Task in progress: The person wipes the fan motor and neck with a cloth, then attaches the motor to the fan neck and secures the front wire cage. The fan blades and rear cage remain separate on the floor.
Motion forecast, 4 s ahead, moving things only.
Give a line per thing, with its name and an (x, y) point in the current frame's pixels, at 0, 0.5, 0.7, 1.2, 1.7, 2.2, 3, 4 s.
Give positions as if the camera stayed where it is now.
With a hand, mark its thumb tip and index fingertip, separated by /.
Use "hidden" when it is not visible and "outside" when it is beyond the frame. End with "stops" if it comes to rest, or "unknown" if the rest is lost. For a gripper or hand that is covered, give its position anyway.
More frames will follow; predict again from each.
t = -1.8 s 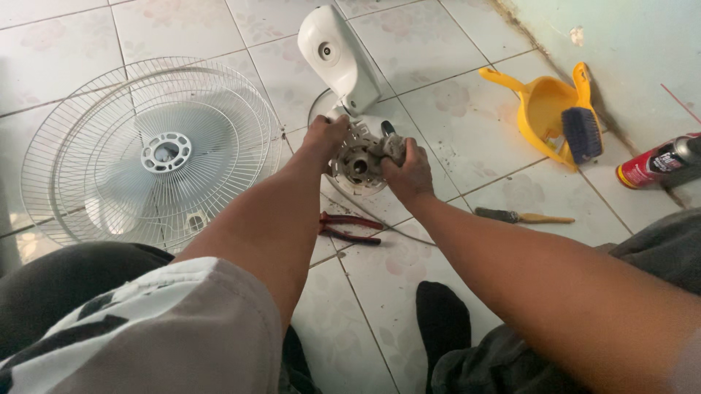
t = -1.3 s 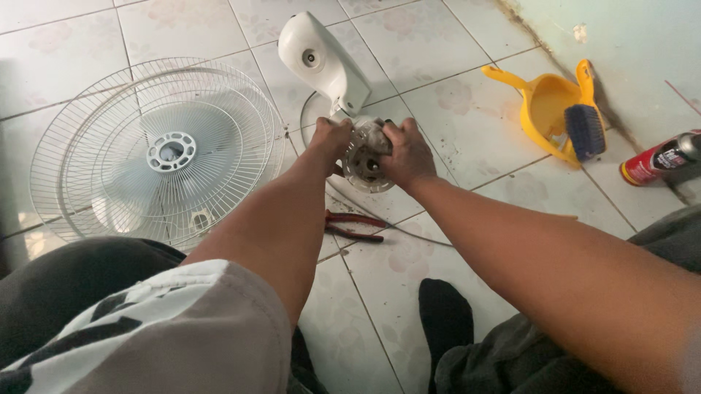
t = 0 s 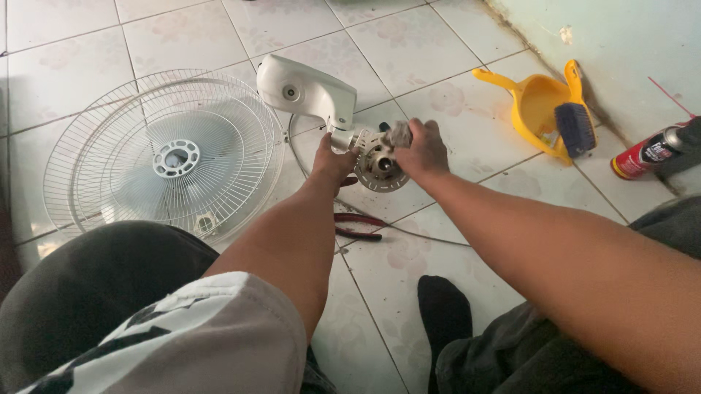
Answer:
fan motor with white neck and base: (341, 125) (349, 130) (352, 131) (348, 131) (352, 129) stops
grey cleaning cloth: (400, 136) (408, 152) (419, 156) (407, 143) (399, 114) (445, 137) (421, 109) (390, 139)
left hand: (358, 151)/(331, 132) (367, 156)/(342, 138) (369, 157)/(343, 138) (370, 156)/(345, 141) (374, 154)/(350, 137) (376, 154)/(350, 140) (378, 153)/(358, 141) (377, 156)/(352, 139)
right hand: (397, 149)/(405, 129) (404, 166)/(415, 145) (415, 166)/(428, 149) (405, 158)/(413, 138) (405, 132)/(412, 105) (440, 145)/(457, 139) (413, 124)/(437, 109) (394, 163)/(408, 127)

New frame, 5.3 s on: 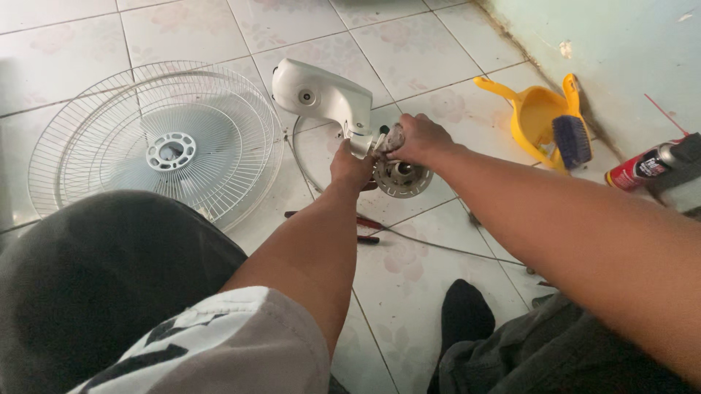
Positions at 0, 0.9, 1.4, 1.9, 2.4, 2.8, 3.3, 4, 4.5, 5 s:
grey cleaning cloth: (391, 139) (421, 135) (431, 129) (427, 175) (425, 156) (436, 154) (423, 173) (419, 174) (433, 161) (388, 166)
right hand: (389, 158)/(403, 125) (409, 144)/(430, 132) (418, 134)/(436, 137) (419, 172)/(429, 183) (414, 155)/(428, 175) (426, 150)/(436, 165) (411, 176)/(412, 185) (407, 173)/(414, 185) (427, 155)/(428, 171) (377, 167)/(393, 172)

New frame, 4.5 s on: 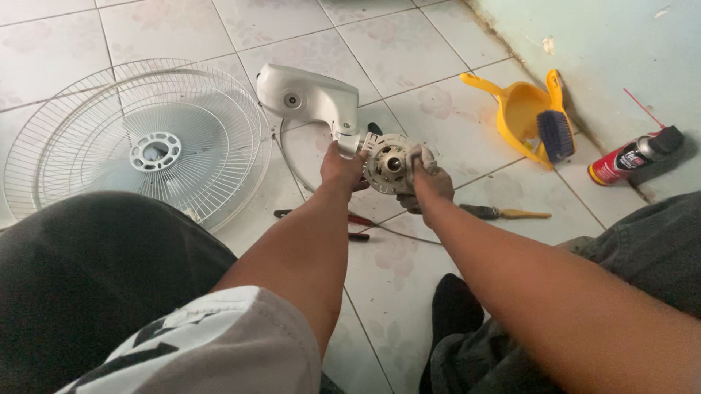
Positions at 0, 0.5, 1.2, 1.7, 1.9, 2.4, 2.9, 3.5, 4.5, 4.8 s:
fan motor with white neck and base: (345, 127) (347, 129) (347, 127) (346, 131) (346, 133) (341, 146) (344, 149) (345, 155) (347, 151) (350, 150)
grey cleaning cloth: (422, 162) (377, 168) (395, 177) (415, 184) (420, 138) (374, 178) (375, 187) (382, 191) (387, 178) (385, 182)
left hand: (368, 154)/(341, 139) (367, 155)/(341, 144) (367, 154)/(340, 143) (368, 155)/(340, 143) (367, 160)/(342, 147) (353, 164)/(330, 163) (364, 169)/(340, 168) (350, 174)/(344, 179) (370, 166)/(345, 168) (376, 169)/(346, 167)
right hand: (416, 156)/(417, 172) (365, 169)/(382, 174) (378, 169)/(398, 188) (408, 186)/(421, 195) (412, 142)/(426, 142) (391, 190)/(392, 165) (394, 205)/(386, 177) (392, 202)/(388, 177) (395, 184)/(391, 162) (401, 194)/(386, 168)

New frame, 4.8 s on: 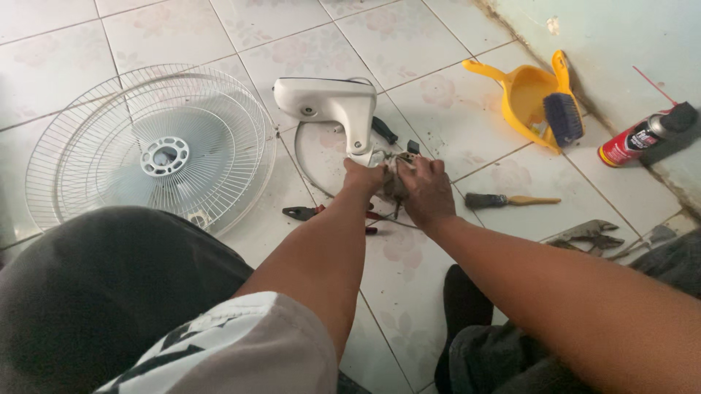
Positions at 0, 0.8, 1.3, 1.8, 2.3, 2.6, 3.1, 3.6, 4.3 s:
fan motor with white neck and base: (359, 147) (360, 140) (357, 140) (357, 137) (355, 141) (356, 140) (355, 139) (356, 140) (371, 82)
grey cleaning cloth: (396, 177) (404, 165) (403, 163) (405, 157) (428, 156) (423, 162) (424, 150) (428, 178) (457, 53)
left hand: (387, 164)/(356, 164) (381, 167)/(379, 161) (381, 165)/(376, 162) (378, 165)/(375, 159) (377, 165)/(374, 161) (380, 164)/(374, 161) (380, 163)/(373, 160) (392, 157)/(370, 157) (395, 66)/(380, 84)
right hand: (413, 189)/(397, 164) (416, 177)/(408, 156) (417, 174)/(411, 160) (417, 171)/(412, 152) (430, 168)/(435, 158) (426, 172)/(429, 161) (426, 154)/(429, 149) (438, 162)/(422, 162) (456, 61)/(456, 46)

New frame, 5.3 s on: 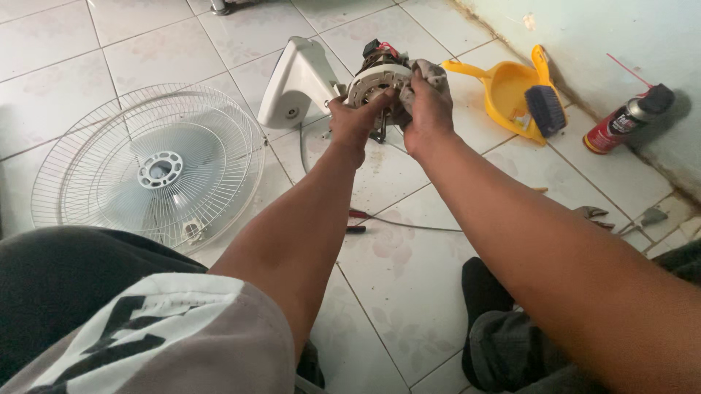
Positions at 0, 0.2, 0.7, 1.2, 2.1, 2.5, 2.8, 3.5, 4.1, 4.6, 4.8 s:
fan motor with white neck and base: (337, 96) (340, 92) (344, 86) (343, 73) (348, 63) (354, 56) (355, 63) (326, 94) (338, 153) (372, 162) (381, 155)
grey cleaning cloth: (425, 81) (422, 84) (420, 78) (424, 58) (401, 62) (397, 51) (398, 63) (364, 80) (342, 131) (362, 164) (366, 174)
left hand: (394, 94)/(347, 101) (393, 90)/(344, 95) (385, 75)/(348, 87) (379, 57)/(346, 73) (362, 46)/(377, 50) (341, 49)/(363, 50) (340, 55)/(371, 53) (297, 95)/(335, 88) (298, 161)/(329, 139) (330, 188)/(352, 175) (340, 197)/(355, 188)
right hand: (420, 71)/(421, 63) (421, 75)/(423, 66) (427, 67)/(421, 60) (440, 42)/(439, 33) (413, 38)/(395, 30) (407, 35)/(396, 28) (403, 54)/(391, 48) (356, 69)/(349, 62) (342, 146)/(341, 122) (367, 176)/(358, 157) (370, 184)/(363, 168)

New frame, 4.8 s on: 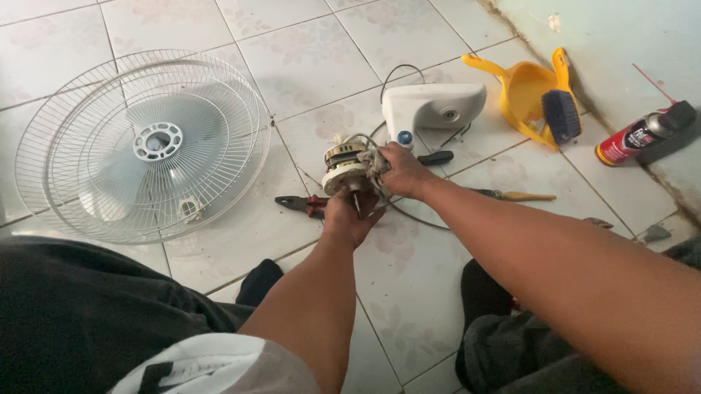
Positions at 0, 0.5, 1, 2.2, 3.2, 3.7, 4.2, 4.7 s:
fan motor with white neck and base: (392, 148) (399, 163) (386, 161) (395, 164) (392, 165) (393, 163) (395, 159) (365, 157)
grey cleaning cloth: (376, 166) (418, 167) (397, 145) (371, 138) (375, 149) (401, 152) (418, 139) (387, 151)
left hand: (346, 187)/(362, 180) (355, 190)/(362, 192) (346, 190)/(354, 192) (353, 182)/(359, 194) (351, 182)/(354, 187) (350, 181)/(352, 187) (340, 173)/(344, 178) (319, 158)/(319, 158)
right hand: (379, 177)/(372, 159) (415, 157)/(415, 151) (391, 138)/(396, 128) (382, 144)/(371, 136) (391, 153)/(372, 146) (406, 158)/(407, 144) (425, 137)/(422, 121) (393, 141)/(390, 130)

